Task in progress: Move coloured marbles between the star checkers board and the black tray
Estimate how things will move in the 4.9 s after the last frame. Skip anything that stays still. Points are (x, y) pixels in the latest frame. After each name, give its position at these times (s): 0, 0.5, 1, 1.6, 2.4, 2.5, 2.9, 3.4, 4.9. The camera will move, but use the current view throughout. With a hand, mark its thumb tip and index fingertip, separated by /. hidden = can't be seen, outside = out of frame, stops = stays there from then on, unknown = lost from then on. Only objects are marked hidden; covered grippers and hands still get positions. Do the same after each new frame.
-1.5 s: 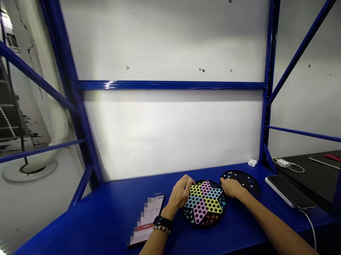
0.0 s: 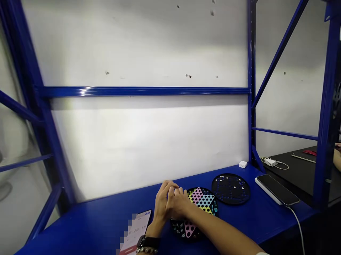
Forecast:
round black tray lid with printed game face: (231, 189) (231, 189) (231, 189) (231, 189) (205, 187) (196, 207) (195, 212) (196, 214) (196, 211)
left hand: (172, 186)/(178, 190) (172, 186)/(178, 190) (174, 185)/(179, 189) (175, 204)/(179, 200) (171, 185)/(178, 188) (168, 183)/(180, 187) (181, 199)/(182, 196) (188, 203)/(187, 192) (183, 195)/(180, 194)
right hand: (170, 214)/(171, 196) (168, 205)/(168, 200) (171, 203)/(171, 202) (206, 176)/(207, 176) (215, 159)/(215, 164) (204, 171)/(204, 177) (201, 186)/(201, 187) (197, 194)/(197, 187) unknown

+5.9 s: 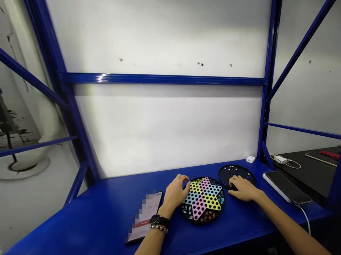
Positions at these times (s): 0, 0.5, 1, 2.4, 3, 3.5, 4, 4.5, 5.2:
right hand: (230, 189)/(232, 188) (210, 182)/(209, 180) (209, 180)/(210, 183) (223, 169)/(226, 176) (208, 181)/(211, 187) (207, 178)/(214, 187) (223, 169)/(224, 176) (215, 194)/(219, 195) (216, 196)/(218, 200)

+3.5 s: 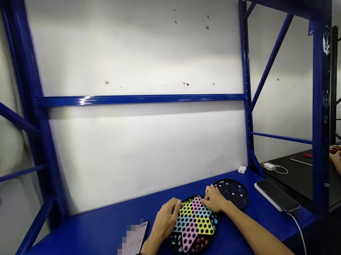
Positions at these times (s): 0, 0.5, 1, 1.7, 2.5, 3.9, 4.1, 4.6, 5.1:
left hand: (181, 200)/(181, 211) (181, 200)/(181, 211) (181, 200)/(182, 211) (181, 200)/(183, 210) (182, 201)/(182, 211) (182, 201)/(182, 212) (182, 201)/(183, 211) (182, 202)/(183, 212) (208, 224)/(210, 225)
right hand: (201, 198)/(208, 206) (216, 185)/(218, 192) (209, 215)/(214, 216) (211, 217)/(214, 222) (210, 218)/(212, 221) (212, 218)/(215, 224) (213, 220)/(215, 226) (220, 223)/(217, 224) (222, 226)/(218, 228)

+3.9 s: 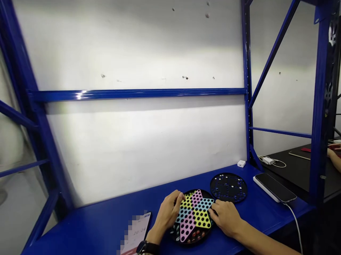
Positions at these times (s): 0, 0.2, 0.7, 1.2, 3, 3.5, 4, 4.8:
star checkers board: (193, 215) (193, 215) (193, 215) (193, 215) (193, 215) (193, 215) (194, 215) (184, 222)
left hand: (182, 193)/(182, 203) (182, 193)/(183, 203) (182, 193)/(184, 203) (207, 214)/(209, 215) (214, 200)/(211, 212) (213, 189)/(214, 188) (191, 197)/(189, 195) (197, 205)/(202, 199)
right hand: (211, 208)/(213, 214) (212, 210)/(214, 216) (219, 213)/(216, 214) (220, 216)/(217, 218) (223, 185)/(223, 194) (212, 180)/(213, 189) (226, 182)/(228, 184) (199, 206)/(199, 204)

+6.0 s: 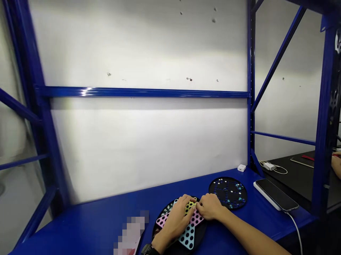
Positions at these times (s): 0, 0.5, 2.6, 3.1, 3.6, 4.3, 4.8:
right hand: (198, 202)/(202, 208) (216, 183)/(219, 194) (215, 175)/(212, 185) (225, 169)/(221, 179) (206, 184)/(204, 190) (195, 218)/(199, 210) (203, 202)/(204, 205)

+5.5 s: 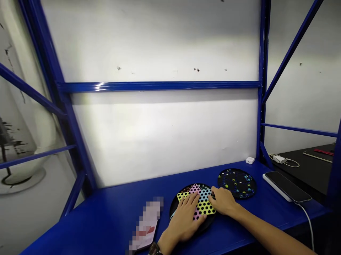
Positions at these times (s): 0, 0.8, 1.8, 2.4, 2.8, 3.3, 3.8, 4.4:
left hand: (205, 215)/(202, 195) (205, 214)/(202, 195) (211, 210)/(210, 196) (217, 197)/(215, 200) (218, 197)/(215, 203) (219, 197)/(214, 206) (213, 171)/(213, 181) (208, 193)/(202, 189)
right hand: (210, 194)/(212, 196) (211, 194)/(212, 198) (227, 174)/(228, 182) (227, 179)/(228, 184) (227, 178)/(228, 184) (227, 179)/(228, 185) (214, 172)/(210, 183) (228, 171)/(230, 178)

